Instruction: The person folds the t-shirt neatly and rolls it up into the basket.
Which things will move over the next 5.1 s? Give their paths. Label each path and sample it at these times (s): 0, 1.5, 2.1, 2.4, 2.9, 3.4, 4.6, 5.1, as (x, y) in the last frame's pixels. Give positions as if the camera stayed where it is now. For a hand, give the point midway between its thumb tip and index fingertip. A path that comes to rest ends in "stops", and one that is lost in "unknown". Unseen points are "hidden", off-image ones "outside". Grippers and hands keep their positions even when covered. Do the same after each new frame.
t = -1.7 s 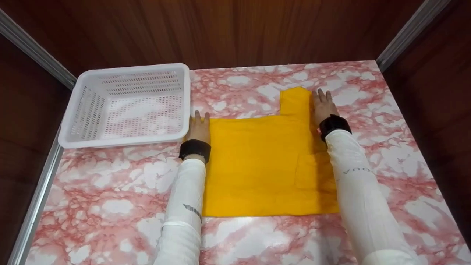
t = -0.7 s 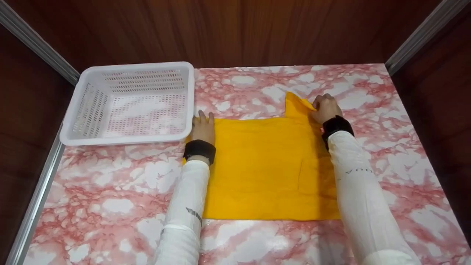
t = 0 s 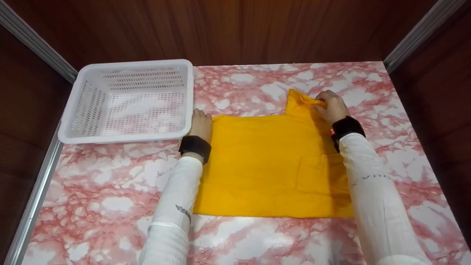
yellow t-shirt: (269, 163) (270, 175) (273, 176) (273, 175) (273, 171) (273, 166) (271, 156) (269, 153)
left hand: (211, 117) (201, 159) (227, 172) (226, 172) (224, 170) (225, 168) (229, 167) (230, 166)
right hand: (318, 100) (356, 186) (316, 187) (311, 189) (313, 183) (314, 172) (313, 148) (309, 139)

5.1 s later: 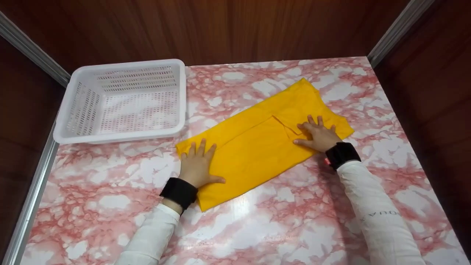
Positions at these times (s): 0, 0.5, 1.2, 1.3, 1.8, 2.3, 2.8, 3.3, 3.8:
yellow t-shirt: (261, 146) (258, 143) (258, 142) (257, 142) (257, 142) (256, 140) (255, 138) stops
right hand: (300, 131) (295, 126) (291, 123) (288, 124) (272, 138) (271, 135) (271, 132) (271, 129) (270, 128)

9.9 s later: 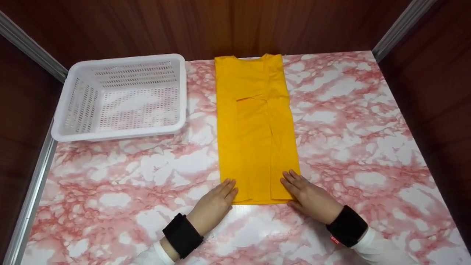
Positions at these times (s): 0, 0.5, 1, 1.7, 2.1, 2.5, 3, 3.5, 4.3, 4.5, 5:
yellow t-shirt: (257, 128) (256, 128) (257, 126) (255, 111) (254, 109) (254, 109) (254, 108) (254, 108) (254, 107) (254, 107) (254, 114)
right hand: (287, 189) (289, 180) (290, 181) (291, 136) (286, 129) (283, 125) (278, 135) (278, 145) (281, 138) unknown

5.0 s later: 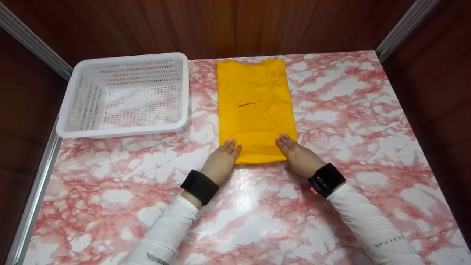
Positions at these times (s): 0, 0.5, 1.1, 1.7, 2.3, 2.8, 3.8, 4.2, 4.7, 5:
yellow t-shirt: (256, 113) (256, 123) (255, 134) (255, 141) (256, 140) (255, 132) (254, 121) stops
right hand: (286, 145) (286, 156) (287, 171) (288, 177) (284, 181) (287, 169) (287, 116) (284, 113) (281, 113) (279, 121)

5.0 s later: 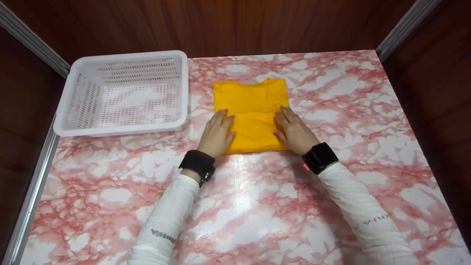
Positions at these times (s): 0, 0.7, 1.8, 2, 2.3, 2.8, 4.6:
yellow t-shirt: (252, 118) (252, 118) (252, 116) (252, 115) (253, 118) (255, 129) (258, 167)
left hand: (238, 122) (240, 145) (236, 135) (236, 136) (235, 138) (236, 149) unknown
right hand: (279, 120) (271, 143) (276, 133) (276, 133) (276, 135) (278, 148) (289, 192)

